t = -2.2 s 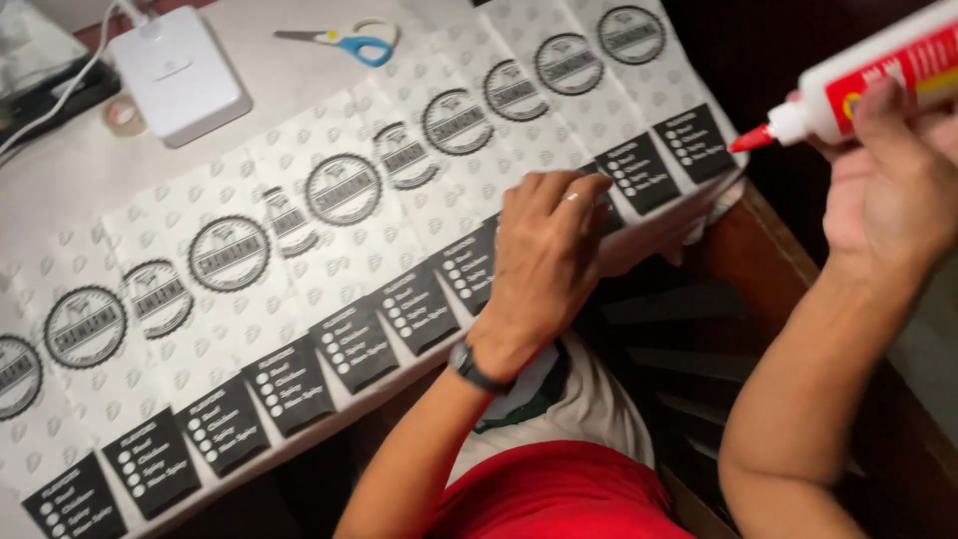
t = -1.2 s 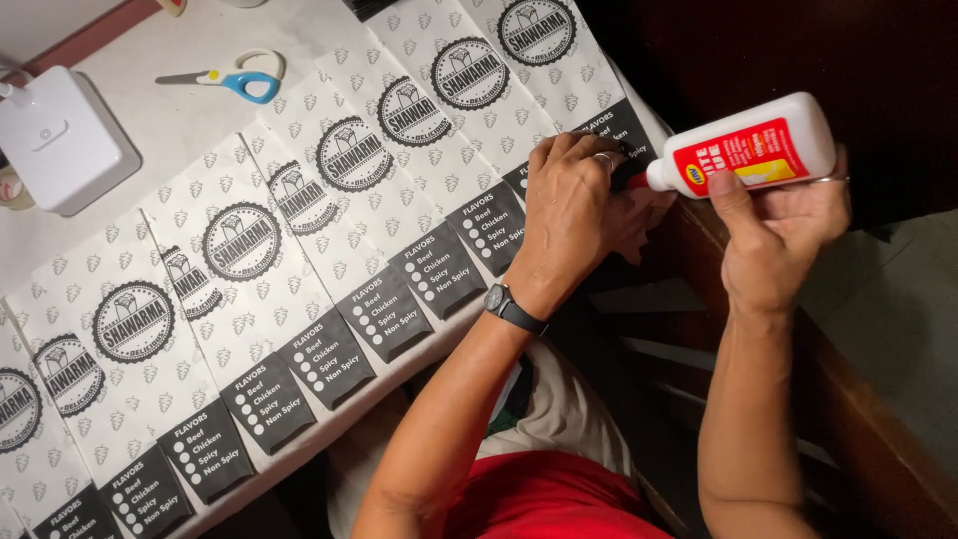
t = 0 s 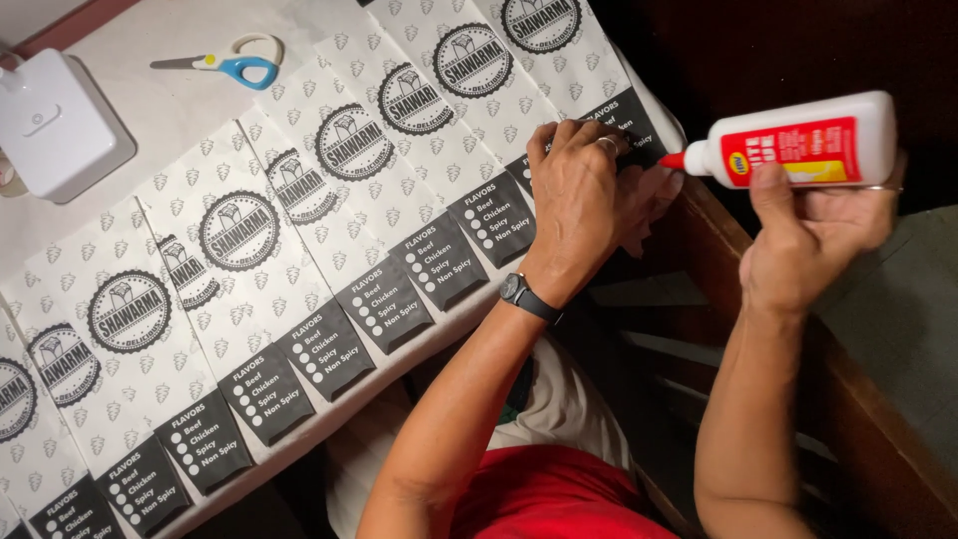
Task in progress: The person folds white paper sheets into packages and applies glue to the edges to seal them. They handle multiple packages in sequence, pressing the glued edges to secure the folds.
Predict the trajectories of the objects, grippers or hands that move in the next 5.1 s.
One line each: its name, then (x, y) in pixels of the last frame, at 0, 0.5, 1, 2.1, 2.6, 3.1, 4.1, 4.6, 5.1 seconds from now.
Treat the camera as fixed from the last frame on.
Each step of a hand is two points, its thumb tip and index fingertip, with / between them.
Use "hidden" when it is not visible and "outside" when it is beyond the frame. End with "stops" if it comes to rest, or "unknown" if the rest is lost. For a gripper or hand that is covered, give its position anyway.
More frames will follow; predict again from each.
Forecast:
white glue bottle with red nozzle: (792, 147) (783, 140) (804, 150) (715, 179) (714, 172) (700, 190) (601, 229) (661, 206) (546, 254)
left hand: (676, 172)/(624, 164) (675, 176)/(619, 178) (665, 175)/(613, 167) (631, 222)/(557, 235) (588, 202)/(554, 208) (507, 240)/(496, 248) (514, 253)/(508, 234) (526, 265)/(497, 229) (469, 309)/(432, 289)
right hand: (765, 160)/(868, 130) (755, 157)/(857, 130) (768, 161)/(846, 140) (693, 199)/(769, 167) (694, 192)/(781, 157) (681, 214)/(733, 190) (585, 247)/(632, 222) (642, 229)/(686, 214) (531, 279)/(573, 240)

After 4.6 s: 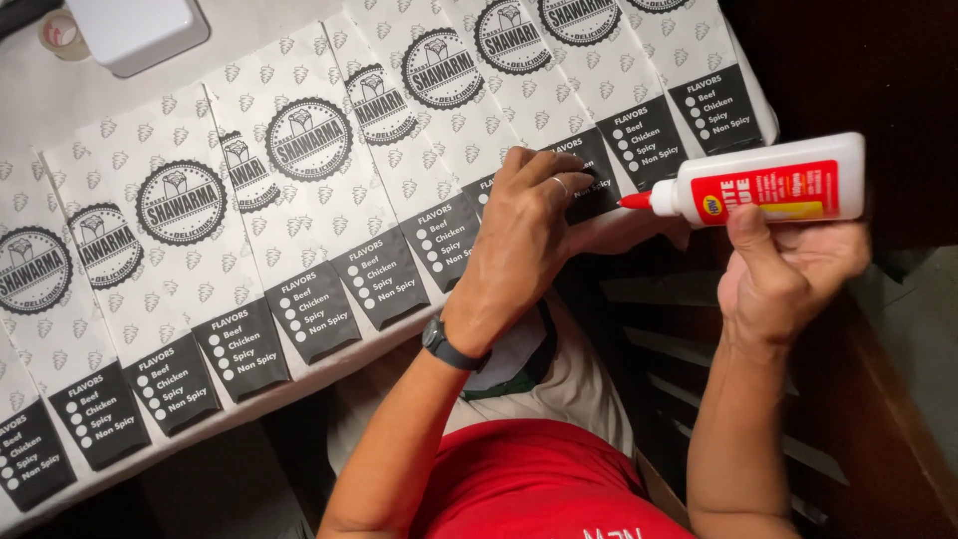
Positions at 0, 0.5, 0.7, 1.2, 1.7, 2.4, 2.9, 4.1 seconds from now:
white glue bottle with red nozzle: (760, 184) (634, 213) (596, 224) (625, 220) (678, 205) (609, 222) (526, 252) (535, 249)
left hand: (614, 220)/(586, 181) (546, 256)/(509, 231) (537, 262)/(511, 228) (523, 245)/(511, 231) (502, 254)/(474, 237) (446, 262)/(440, 269) (454, 300)/(442, 264) (427, 261)/(442, 262)
right hand: (736, 204)/(783, 197) (614, 237)/(665, 203) (586, 249)/(633, 224) (607, 243)/(659, 213) (657, 228)/(705, 191) (592, 246)/(649, 186) (518, 278)/(562, 243) (534, 275)/(579, 241)

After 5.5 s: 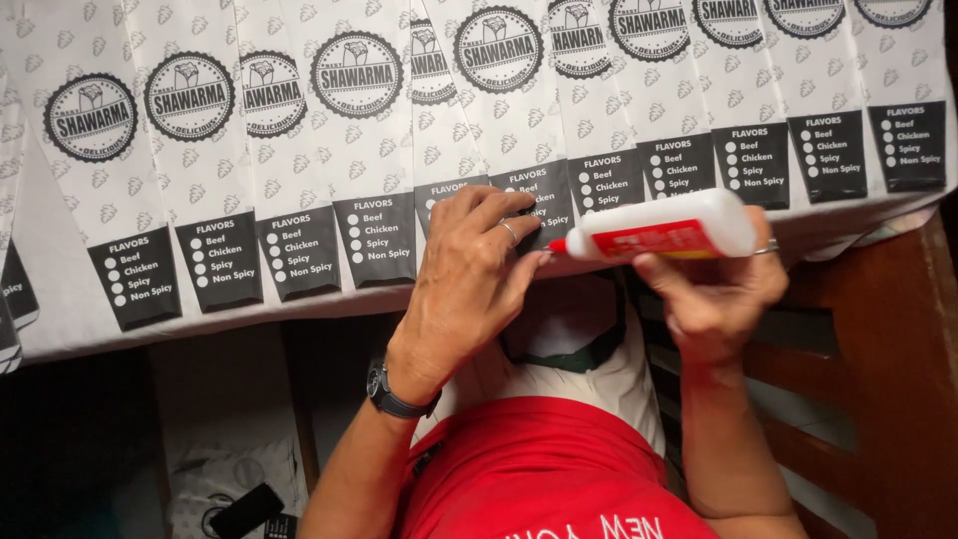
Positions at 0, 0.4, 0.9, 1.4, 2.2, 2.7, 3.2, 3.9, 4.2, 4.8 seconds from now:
white glue bottle with red nozzle: (659, 229) (656, 236) (709, 229) (610, 236) (610, 230) (572, 241) (592, 227) (472, 242) (475, 237) (451, 246)
left hand: (541, 254)/(538, 226) (528, 239)/(538, 227) (503, 236)/(540, 219) (463, 264)/(457, 241) (467, 255)/(464, 238) (429, 252)/(463, 235) (378, 251)/(379, 240) (356, 299)/(374, 237) (366, 291)/(347, 217) (328, 269)/(350, 206)
right hand: (642, 252)/(699, 222) (640, 260)/(702, 231) (688, 245)/(753, 216) (597, 266)/(655, 217) (596, 260)/(658, 210) (560, 267)/(611, 225) (581, 257)/(644, 209) (465, 271)/(501, 227) (466, 271)/(507, 225) (439, 280)/(485, 236)

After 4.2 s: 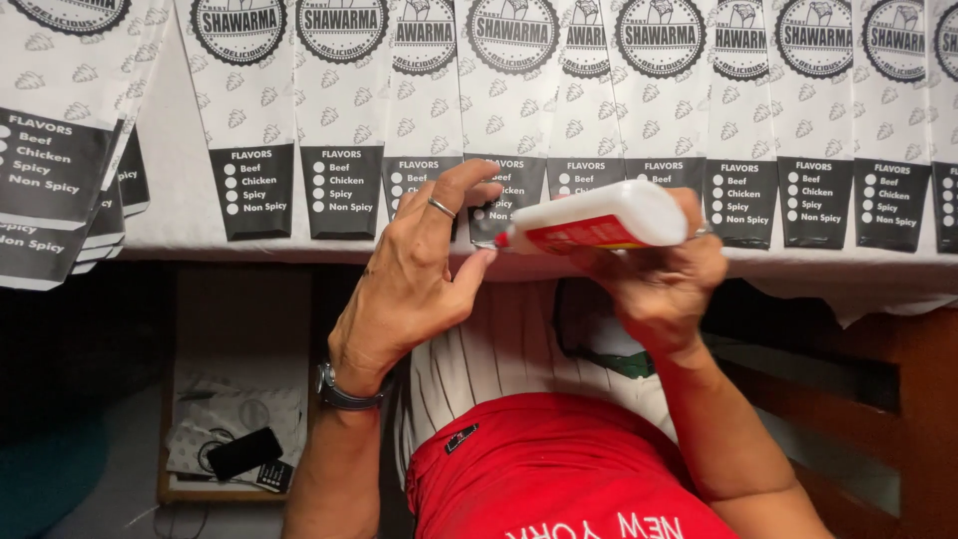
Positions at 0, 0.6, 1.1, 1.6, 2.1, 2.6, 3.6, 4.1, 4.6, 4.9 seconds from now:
white glue bottle with red nozzle: (593, 220) (572, 223) (689, 219) (572, 201) (465, 198) (542, 200) (502, 186) (366, 180) (449, 173) (405, 183)
left hand: (479, 252)/(493, 172) (444, 221)/(489, 162) (471, 215)/(505, 170) (409, 225)/(405, 170) (394, 249)/(388, 168) (410, 229)/(387, 172) (325, 218)/(297, 165) (326, 242)/(277, 167) (330, 228)/(283, 162) (300, 224)/(278, 159)
right hand: (576, 252)/(630, 214) (551, 256)/(611, 220) (670, 250)/(768, 194) (561, 239)/(627, 197) (464, 232)/(500, 180) (527, 235)/(581, 190) (492, 224)/(551, 172) (367, 218)/(395, 177) (443, 215)/(490, 155) (402, 221)/(439, 168)

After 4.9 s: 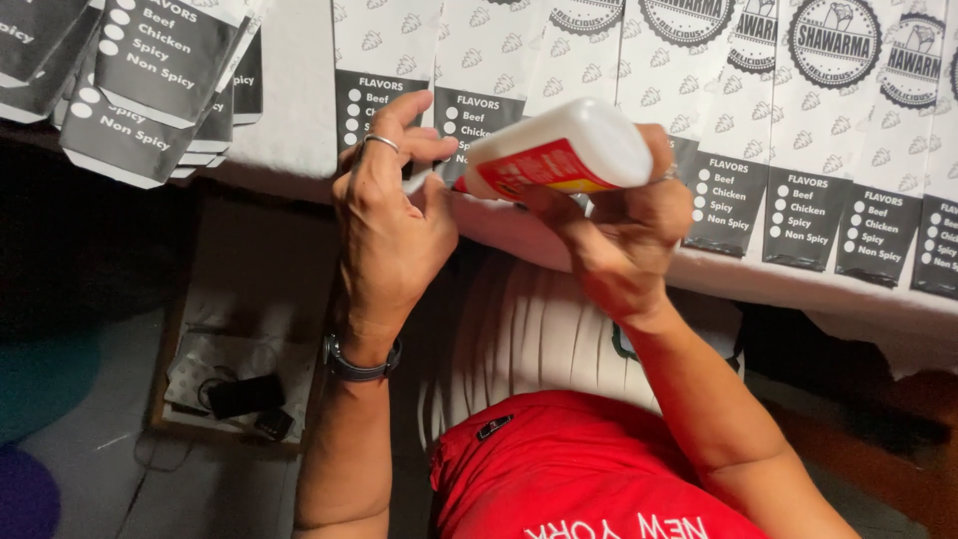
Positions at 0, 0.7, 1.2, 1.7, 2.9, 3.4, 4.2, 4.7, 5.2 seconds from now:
white glue bottle with red nozzle: (552, 154) (621, 149) (471, 129) (517, 123) (721, 84) outside outside stops
left hand: (426, 177)/(427, 102) (340, 144)/(335, 97) (363, 184)/(313, 112) (362, 178)/(310, 109) (319, 149)/(333, 85) (502, 108)/(532, 75) outside outside outside
right hand: (538, 194)/(595, 145) (600, 190)/(685, 137) (436, 175)/(485, 164) (483, 167)/(527, 132) (741, 112)/(753, 75) unknown

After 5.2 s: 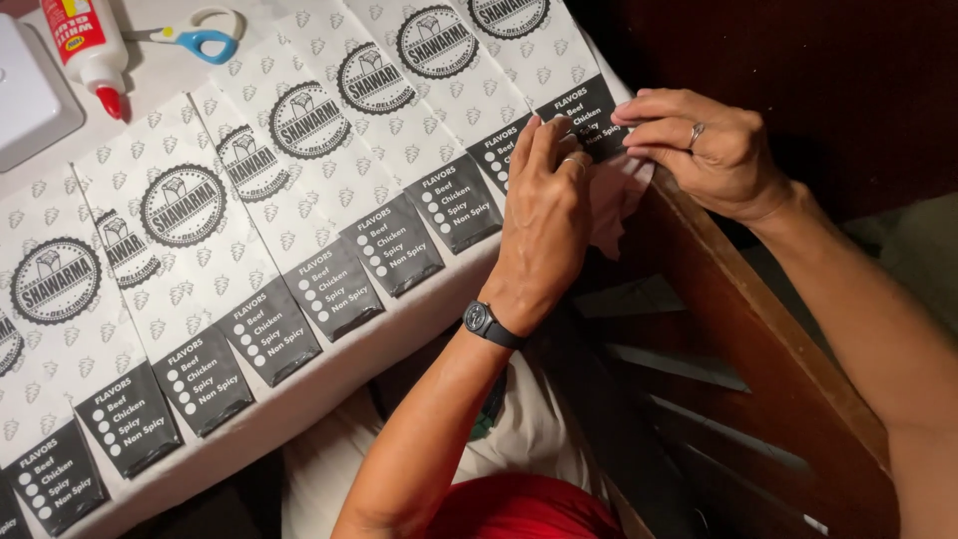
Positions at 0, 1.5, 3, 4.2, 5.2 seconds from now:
left hand: (589, 170)/(577, 155) (607, 165)/(568, 145) (497, 201)/(509, 203) (483, 222)/(500, 194) (428, 254)/(440, 234)
right hand: (624, 146)/(627, 141) (624, 106)/(612, 97) (549, 165)/(558, 170) (558, 145)/(539, 146) (494, 220)/(492, 216)

